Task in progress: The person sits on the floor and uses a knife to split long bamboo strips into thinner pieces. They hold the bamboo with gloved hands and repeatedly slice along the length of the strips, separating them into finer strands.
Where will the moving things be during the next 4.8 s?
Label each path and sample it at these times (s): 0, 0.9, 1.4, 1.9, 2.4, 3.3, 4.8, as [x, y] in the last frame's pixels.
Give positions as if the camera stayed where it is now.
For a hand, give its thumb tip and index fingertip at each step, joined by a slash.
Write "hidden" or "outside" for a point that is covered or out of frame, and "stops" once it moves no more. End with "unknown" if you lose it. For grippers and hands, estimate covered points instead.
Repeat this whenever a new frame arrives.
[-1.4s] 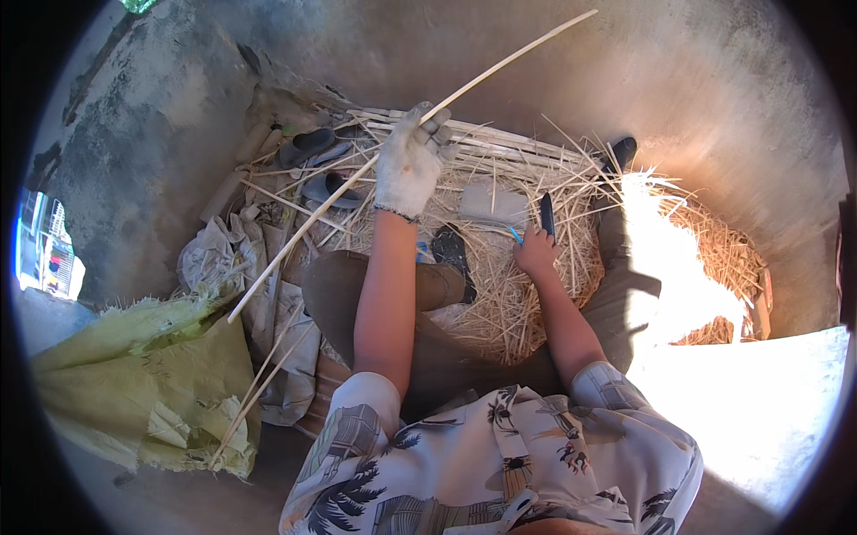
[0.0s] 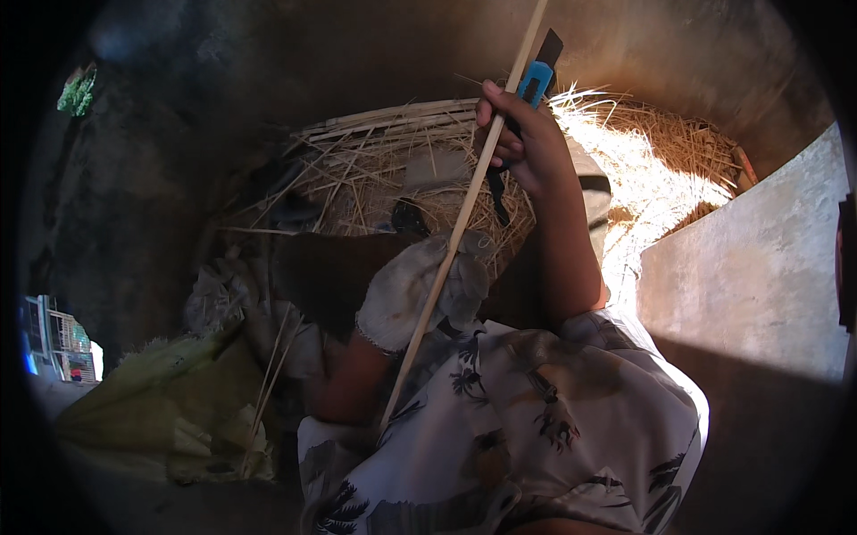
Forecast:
long bamboo strip: [467, 207] [460, 205] [460, 195] [450, 181] [471, 182] [463, 206] [485, 220]
blue utility knife: [534, 83] [498, 87] [491, 175] [476, 195] [506, 136] [499, 154] [545, 69]
left hand: [435, 243]/[470, 239] [451, 274]/[449, 264] [457, 248]/[449, 244] [449, 247]/[445, 242] [458, 264]/[462, 255] [463, 256]/[466, 269] [458, 280]/[465, 284]
right hand: [495, 83]/[485, 122] [476, 91]/[483, 106] [480, 154]/[488, 158] [473, 177]/[476, 170] [497, 137]/[508, 133] [500, 152]/[508, 144] [551, 80]/[559, 80]

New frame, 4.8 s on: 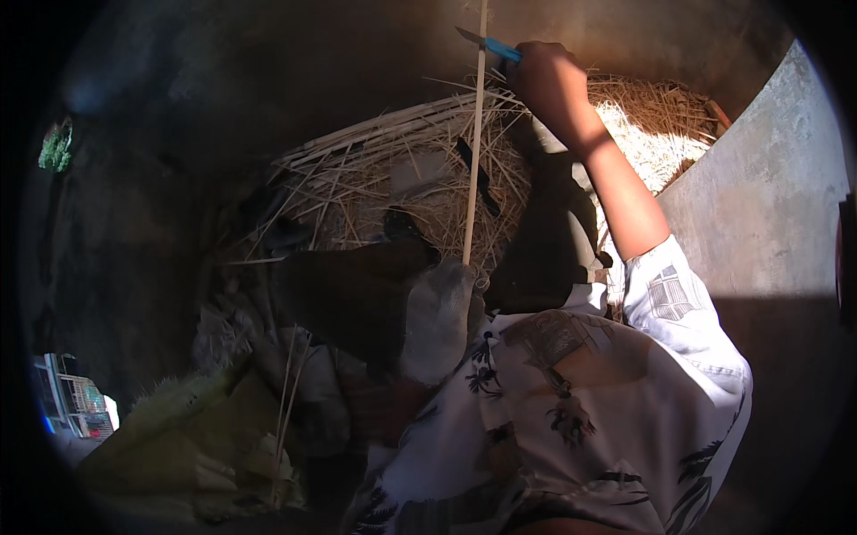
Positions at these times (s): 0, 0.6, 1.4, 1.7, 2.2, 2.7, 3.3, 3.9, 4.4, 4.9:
long bamboo strip: [471, 207] [474, 198] [483, 181] [397, 174] [409, 182] [423, 197] [448, 189] [439, 173] [437, 180] [453, 178]
blue utility knife: [503, 51] [505, 66] [539, 30] [715, 245] [769, 305] [458, 199] [473, 160] [463, 189] [461, 158] [479, 62]
left hand: [455, 271]/[463, 274] [477, 288]/[475, 269] [476, 286]/[475, 270] [403, 264]/[414, 267] [415, 265]/[428, 266] [435, 254]/[434, 257] [448, 253]/[446, 255] [439, 249]/[433, 243] [443, 251]/[439, 247] [459, 252]/[454, 253]
right hand: [511, 63]/[519, 62] [513, 72]/[517, 70] [518, 33]/[526, 53] [748, 246]/[714, 293] [795, 344]/[763, 429] [446, 193]/[460, 195] [470, 168]/[472, 160] [475, 179]/[479, 172] [477, 166]/[482, 160] [491, 79]/[494, 82]

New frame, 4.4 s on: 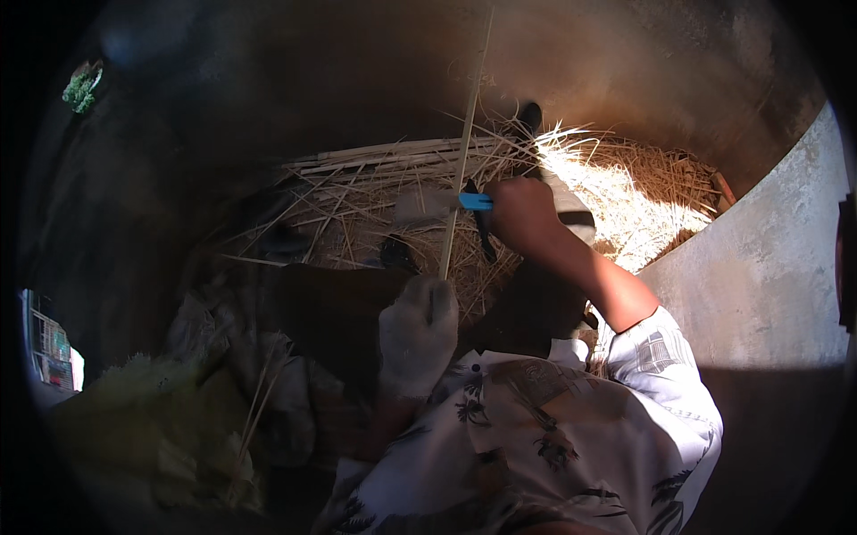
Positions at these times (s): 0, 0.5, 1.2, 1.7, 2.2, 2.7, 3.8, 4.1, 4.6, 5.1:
long bamboo strip: [453, 221] [468, 222] [440, 224] [464, 222] [465, 218] [423, 204] [467, 223] [472, 223] [450, 223] [433, 208]
blue utility knife: [477, 202] [512, 111] [470, 179] [506, 122] [497, 120] [444, 145] [504, 110] [518, 89] [477, 131] [472, 132]
left hand: [446, 290]/[442, 286] [461, 294]/[456, 294] [435, 285]/[435, 291] [449, 286]/[449, 295] [454, 287]/[448, 292] [422, 281]/[429, 287] [456, 306]/[455, 299] [455, 303]/[454, 310] [441, 321]/[443, 313] [430, 308]/[435, 313]
right hand: [491, 212]/[496, 207] [520, 130]/[522, 133] [487, 191]/[491, 190] [518, 137]/[523, 140] [504, 136]/[515, 140] [466, 154]/[469, 150] [518, 122]/[518, 122] [517, 102]/[525, 107] [494, 145]/[499, 144] [492, 148]/[498, 145]

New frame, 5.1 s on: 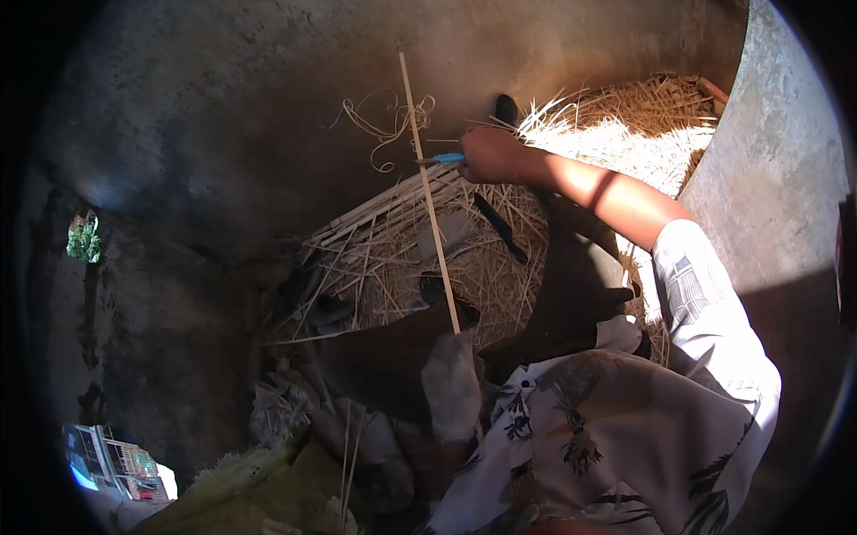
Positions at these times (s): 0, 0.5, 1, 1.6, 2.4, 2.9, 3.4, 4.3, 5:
long bamboo strip: [439, 247] [459, 245] [476, 268] [439, 267] [435, 257] [433, 243] [421, 264] [458, 253] [463, 255]
blue utility knife: [450, 158] [447, 104] [469, 144] [439, 168] [443, 196] [407, 71] [449, 266] [449, 127] [457, 133]
left hand: [469, 338]/[477, 341] [478, 342]/[489, 351] [484, 346]/[491, 349] [457, 344]/[474, 357] [458, 342]/[475, 353] [462, 340]/[478, 350] [462, 340]/[477, 349] [475, 345]/[489, 354] [480, 340]/[489, 345]
right hand: [473, 164]/[478, 159] [475, 108]/[478, 109] [492, 156]/[491, 157] [463, 169]/[468, 169] [452, 201]/[452, 194] [425, 83]/[433, 85] [446, 254]/[456, 251] [450, 143]/[463, 145] [476, 152]/[484, 152]

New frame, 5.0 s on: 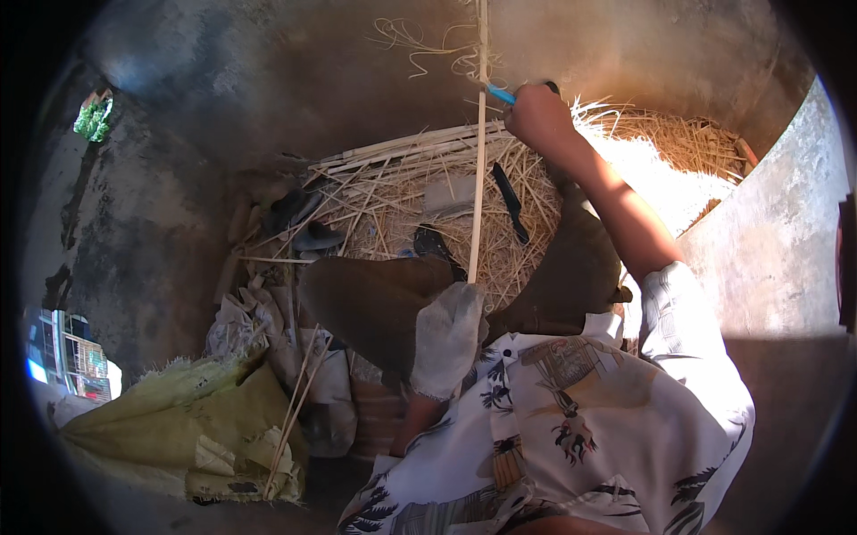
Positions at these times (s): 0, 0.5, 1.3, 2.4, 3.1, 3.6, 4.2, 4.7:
long bamboo strip: [478, 207] [487, 233] [512, 215] [500, 217] [379, 229] [324, 298] [311, 111] [319, 117]
blue utility knife: [502, 95] [521, 97] [482, 188] [545, 57] [469, 139] [444, 208] [481, 247] [494, 254]
left hand: [472, 295]/[478, 305] [482, 319]/[477, 310] [495, 300]/[495, 304] [458, 316]/[476, 335] [340, 286]/[331, 296] [342, 234]/[325, 217] [282, 92]/[332, 100] [315, 111]/[307, 128]
right hand: [515, 118]/[522, 121] [532, 123]/[537, 126] [493, 185]/[497, 179] [541, 80]/[548, 83] [448, 124]/[442, 140] [427, 193]/[423, 201] [487, 240]/[500, 233] [514, 228]/[525, 227]

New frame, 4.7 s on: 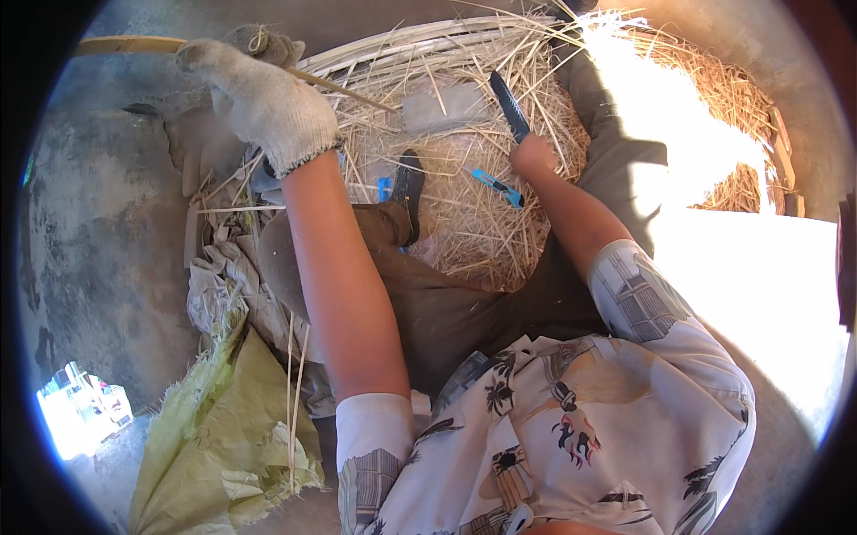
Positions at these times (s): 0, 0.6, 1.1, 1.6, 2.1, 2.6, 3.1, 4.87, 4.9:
long bamboo strip: [228, 56] [247, 53] [261, 48] [336, 45] [343, 40] [355, 35] [358, 44] [200, 115] [200, 117]
large black knife: [513, 114] [513, 123] [514, 116] [495, 98] [460, 100] [453, 101] [471, 59] [442, 101] [446, 98]
left hand: [212, 56]/[218, 73] [202, 60]/[244, 74] [218, 47]/[255, 62] outside/[302, 7] outside outside outside [92, 181]/[144, 138] [94, 185]/[146, 142]
right hand: [518, 147]/[531, 145] [535, 106]/[530, 121] [516, 150]/[527, 147] [502, 109]/[511, 124] [475, 118]/[483, 116] [466, 120]/[477, 120] [468, 87]/[477, 90] [455, 124]/[464, 125] [455, 123]/[464, 124]

